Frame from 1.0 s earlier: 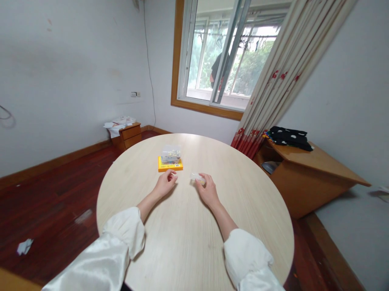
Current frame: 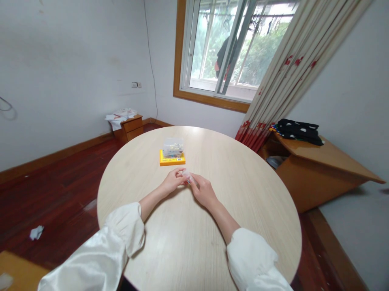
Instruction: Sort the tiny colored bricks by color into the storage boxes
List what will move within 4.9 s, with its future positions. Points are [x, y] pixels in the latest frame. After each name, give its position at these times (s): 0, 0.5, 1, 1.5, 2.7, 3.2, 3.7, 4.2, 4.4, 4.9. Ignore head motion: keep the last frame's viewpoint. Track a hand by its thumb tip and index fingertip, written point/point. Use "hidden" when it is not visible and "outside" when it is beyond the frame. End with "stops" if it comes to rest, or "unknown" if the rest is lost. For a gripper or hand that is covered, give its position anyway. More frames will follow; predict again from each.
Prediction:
small clear plastic box: [188, 176] [187, 178] [187, 177] [186, 177] [191, 179] [192, 179] [191, 177] [196, 174] [194, 172] [187, 174]
left hand: [191, 176]/[186, 170] [190, 177]/[187, 172] [190, 178]/[187, 171] [190, 178]/[186, 169] [187, 184]/[191, 168] [189, 184]/[190, 169] [187, 182]/[188, 166] [181, 183]/[195, 172] [183, 181]/[192, 168] [187, 175]/[184, 165]
right hand: [190, 180]/[185, 175] [190, 180]/[185, 178] [190, 180]/[185, 177] [190, 180]/[184, 175] [207, 171]/[201, 168] [204, 172]/[199, 167] [201, 174]/[196, 168] [207, 173]/[202, 167] [205, 171]/[205, 164] [192, 177]/[191, 176]

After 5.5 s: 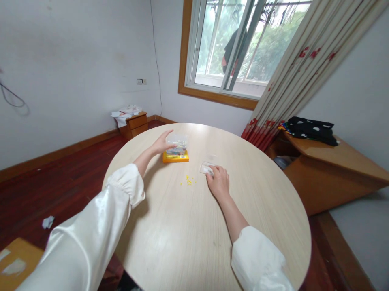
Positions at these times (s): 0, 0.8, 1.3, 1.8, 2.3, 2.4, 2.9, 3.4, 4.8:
clear hinged plastic box: [177, 141] [190, 172] [198, 181] [203, 172] [206, 174] [201, 173] [194, 170] [202, 177] [232, 172]
left hand: [177, 146]/[174, 132] [195, 181]/[194, 161] [195, 190]/[198, 161] [193, 185]/[207, 174] [195, 187]/[212, 183] [196, 183]/[204, 171] [194, 176]/[191, 164] [195, 192]/[212, 194] [176, 151]/[168, 137]
right hand: [209, 172]/[208, 167] [195, 180]/[191, 168] [213, 168]/[207, 170] [220, 164]/[212, 167] [219, 164]/[212, 163] [220, 164]/[212, 162] [200, 171]/[200, 167] [197, 175]/[194, 174] [248, 172]/[251, 168]

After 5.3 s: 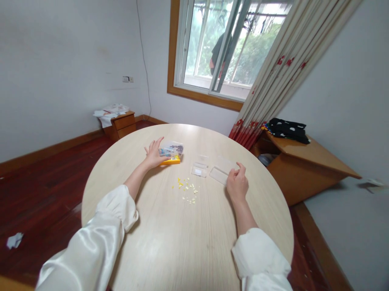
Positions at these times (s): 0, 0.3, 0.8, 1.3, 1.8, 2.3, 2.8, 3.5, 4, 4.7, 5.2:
clear hinged plastic box: [171, 150] [173, 151] [182, 161] [187, 174] [192, 183] [189, 181] [177, 163] [244, 148] [195, 171] [190, 167] [192, 166]
left hand: [170, 157]/[164, 138] [173, 159]/[172, 148] [184, 167]/[182, 150] [191, 177]/[186, 165] [190, 187]/[191, 164] [184, 191]/[199, 169] [179, 166]/[171, 152] [166, 160]/[165, 157] [163, 160]/[160, 151] [166, 159]/[158, 151] [171, 162]/[166, 151]
right hand: [233, 170]/[236, 163] [230, 169]/[231, 162] [207, 172]/[208, 161] [191, 179]/[185, 168] [207, 170]/[199, 174] [208, 172]/[203, 171] [204, 170]/[206, 160] [231, 166]/[229, 167] [203, 174]/[201, 176] [199, 177]/[197, 165] [198, 174]/[197, 161]

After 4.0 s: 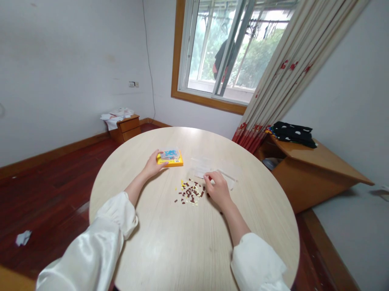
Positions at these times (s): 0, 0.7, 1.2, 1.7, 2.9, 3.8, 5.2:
clear hinged plastic box: [170, 155] [170, 156] [175, 162] [188, 178] [200, 183] [266, 165] [255, 185]
left hand: [167, 162]/[164, 153] [170, 161]/[162, 154] [175, 164]/[170, 154] [191, 180]/[187, 166] [184, 200]/[209, 186] [167, 163]/[165, 153] [164, 171]/[157, 162]
right hand: [206, 176]/[204, 178] [202, 180]/[200, 167] [201, 177]/[201, 164] [190, 183]/[186, 170] [208, 174]/[203, 168] [241, 169]/[239, 165] [240, 177]/[237, 169]

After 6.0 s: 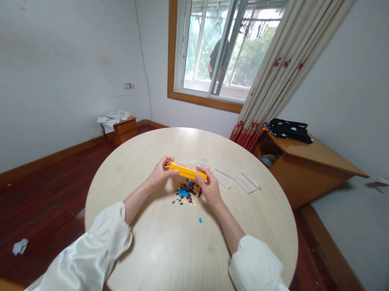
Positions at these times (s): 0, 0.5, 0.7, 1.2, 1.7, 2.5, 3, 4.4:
yellow hinged plastic box: [188, 171] [190, 174] [191, 173] [194, 175] [204, 183] [191, 164] [193, 165] [146, 163]
left hand: [180, 173]/[174, 163] [183, 181]/[178, 154] [185, 187]/[182, 157] [184, 204]/[205, 187] [190, 208]/[211, 207] [178, 181]/[176, 172] [180, 171]/[175, 169] [136, 158]/[136, 161]
right hand: [196, 175]/[194, 168] [203, 171]/[205, 165] [212, 166]/[209, 164] [223, 166]/[212, 168] [226, 169]/[207, 163] [221, 167]/[211, 158] [207, 175]/[204, 163] [195, 181]/[192, 173]

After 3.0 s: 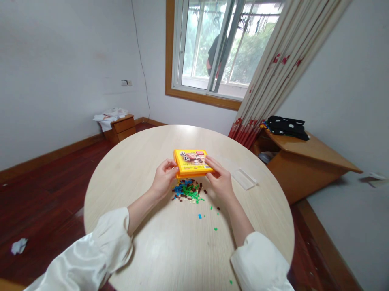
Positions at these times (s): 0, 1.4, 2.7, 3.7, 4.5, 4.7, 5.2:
small clear plastic box: [203, 164] [203, 164] [203, 164] [203, 164] [203, 164] [203, 164] [213, 164]
clear hinged plastic box: [223, 173] [223, 173] [223, 171] [198, 163] stops
clear hinged plastic box: [184, 165] [184, 165] [172, 162] [169, 165] [168, 165] [169, 166] [173, 165]
yellow hinged plastic box: [193, 162] [145, 161] [140, 161] stops
left hand: [180, 169]/[174, 166] [135, 156]/[135, 159] [166, 169]/[173, 165] [160, 174]/[165, 170] [163, 172]/[166, 171] [164, 171]/[167, 170] [168, 171]/[171, 168]
right hand: [207, 172]/[204, 160] [195, 178]/[192, 170] [209, 177]/[207, 172] [199, 174]/[190, 171] [201, 175]/[198, 166] [202, 175]/[201, 167] [214, 173]/[212, 167]

